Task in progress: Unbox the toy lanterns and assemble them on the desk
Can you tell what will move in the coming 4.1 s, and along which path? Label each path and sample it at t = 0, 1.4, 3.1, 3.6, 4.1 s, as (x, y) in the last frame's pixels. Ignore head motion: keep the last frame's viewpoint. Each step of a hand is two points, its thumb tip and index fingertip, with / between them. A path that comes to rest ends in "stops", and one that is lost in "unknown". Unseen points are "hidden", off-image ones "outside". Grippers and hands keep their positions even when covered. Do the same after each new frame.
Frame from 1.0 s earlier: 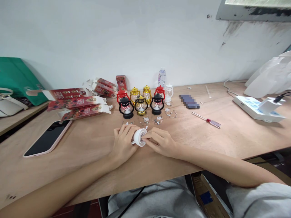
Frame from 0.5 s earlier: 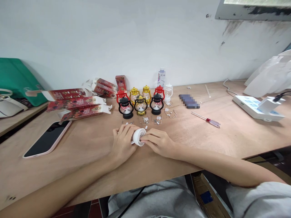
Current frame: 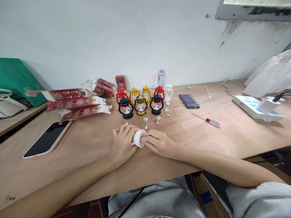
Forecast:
white toy lantern: (138, 138) (145, 145) (171, 102) stops
left hand: (138, 137)/(141, 132) (143, 141)/(148, 135) unknown
right hand: (144, 142)/(143, 143) (168, 110)/(164, 108) (170, 117)/(169, 116) (165, 106)/(164, 106) (121, 77)/(119, 72)

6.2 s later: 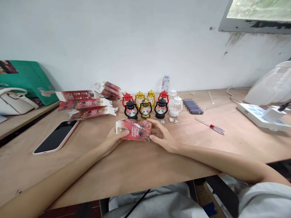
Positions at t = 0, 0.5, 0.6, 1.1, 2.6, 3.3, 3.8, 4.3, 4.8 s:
red Christmas lantern box: (134, 130) (137, 131) (135, 130) (128, 127) (124, 120) (127, 120) (129, 121) (137, 137) (139, 142)
bronze toy lantern: hidden hidden hidden (142, 126) (171, 117) (168, 126) (169, 127) stops
left hand: (132, 131)/(131, 122) (133, 135)/(130, 123) (130, 132)/(129, 124) (123, 124)/(124, 123) (120, 122)/(116, 120) (121, 124)/(116, 120) (128, 134)/(114, 120) unknown
right hand: (149, 137)/(147, 121) (155, 138)/(153, 125) (160, 135)/(156, 124) (157, 132)/(152, 135) (184, 101)/(181, 103) (169, 114)/(169, 114) (171, 122)/(174, 116) (152, 149)/(145, 150) (149, 156)/(140, 162)

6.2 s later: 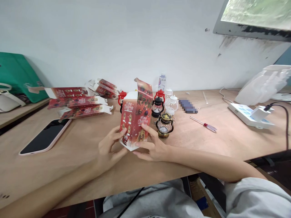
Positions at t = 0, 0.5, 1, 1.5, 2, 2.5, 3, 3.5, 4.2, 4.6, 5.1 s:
red Christmas lantern box: (135, 121) (131, 119) (124, 119) (127, 118) (128, 118) (124, 116) (123, 115) (117, 114) (127, 118) (130, 122) (127, 118)
left hand: (126, 145)/(125, 131) (128, 142)/(129, 131) (123, 144)/(127, 140) (125, 141)/(128, 132) (123, 140)/(129, 129) (120, 139)/(124, 129) (116, 139)/(122, 127) (113, 138)/(121, 122) (125, 149)/(126, 131) (128, 153)/(128, 137) (129, 149)/(127, 133)
right hand: (136, 150)/(135, 145) (129, 148)/(140, 135) (130, 147)/(141, 128) (133, 143)/(141, 126) (134, 141)/(140, 122) (130, 149)/(134, 132) (129, 150)/(130, 133) (129, 148)/(126, 129) (132, 145)/(141, 124) (130, 152)/(143, 127) (139, 140)/(141, 123)

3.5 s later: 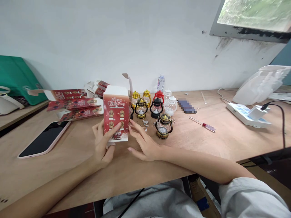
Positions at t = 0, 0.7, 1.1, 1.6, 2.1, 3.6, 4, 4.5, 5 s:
red Christmas lantern box: (116, 115) (126, 119) (130, 123) (126, 120) (127, 120) (129, 119) stops
left hand: (113, 139)/(121, 123) (125, 150)/(125, 133) (128, 154)/(128, 138) (129, 150)/(127, 134) (128, 147)/(123, 133) (125, 154)/(123, 132) (125, 154)/(123, 131) (127, 146)/(123, 123) (125, 148)/(121, 124)
right hand: (129, 149)/(126, 130) (132, 146)/(141, 125) (129, 153)/(143, 128) (139, 141)/(140, 124) (133, 145)/(133, 130) (141, 144)/(138, 128) (135, 142)/(137, 128) (132, 143)/(135, 122) (135, 152)/(135, 123)

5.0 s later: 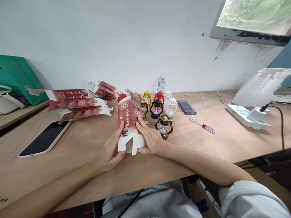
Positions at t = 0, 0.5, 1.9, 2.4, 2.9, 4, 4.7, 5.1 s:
red Christmas lantern box: (130, 121) (129, 122) (99, 91) (110, 96) hidden (103, 66) (81, 98) (86, 98)
left hand: (125, 148)/(122, 124) (125, 154)/(119, 129) (101, 89)/(99, 87) (118, 98)/(118, 89) (120, 108)/(120, 100) (100, 75)/(93, 64) (74, 103)/(77, 93) (88, 104)/(84, 84)
right hand: (135, 152)/(135, 123) (136, 157)/(134, 128) (129, 152)/(129, 151) (130, 151)/(131, 151) (130, 152)/(131, 151) (130, 152)/(131, 151) (129, 152)/(131, 152) (131, 151)/(131, 151)

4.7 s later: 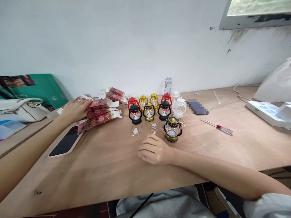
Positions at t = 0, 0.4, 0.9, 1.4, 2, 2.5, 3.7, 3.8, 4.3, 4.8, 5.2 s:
red Christmas lantern box: (95, 104) (98, 105) (100, 101) (99, 101) (95, 103) stops
bronze toy lantern: (173, 129) (173, 129) (173, 129) (173, 129) (173, 129) (171, 126) (158, 132) (158, 135) stops
left hand: (89, 108)/(91, 100) (101, 109)/(97, 91) (99, 102)/(99, 96) (101, 104)/(97, 96) (117, 110)/(112, 97) (166, 166)/(172, 148) (161, 138)/(157, 133) (162, 140)/(160, 133) (162, 139)/(162, 130) (163, 141)/(161, 130) (163, 139)/(161, 128)
right hand: (139, 155)/(141, 154) (141, 154)/(141, 153) (143, 151)/(140, 151) (143, 150)/(140, 152) (151, 152)/(145, 150) (160, 130)/(161, 117) (170, 121)/(174, 129) (169, 123)/(174, 131) (167, 133)/(176, 136) (162, 132)/(173, 137) (169, 125)/(175, 133)

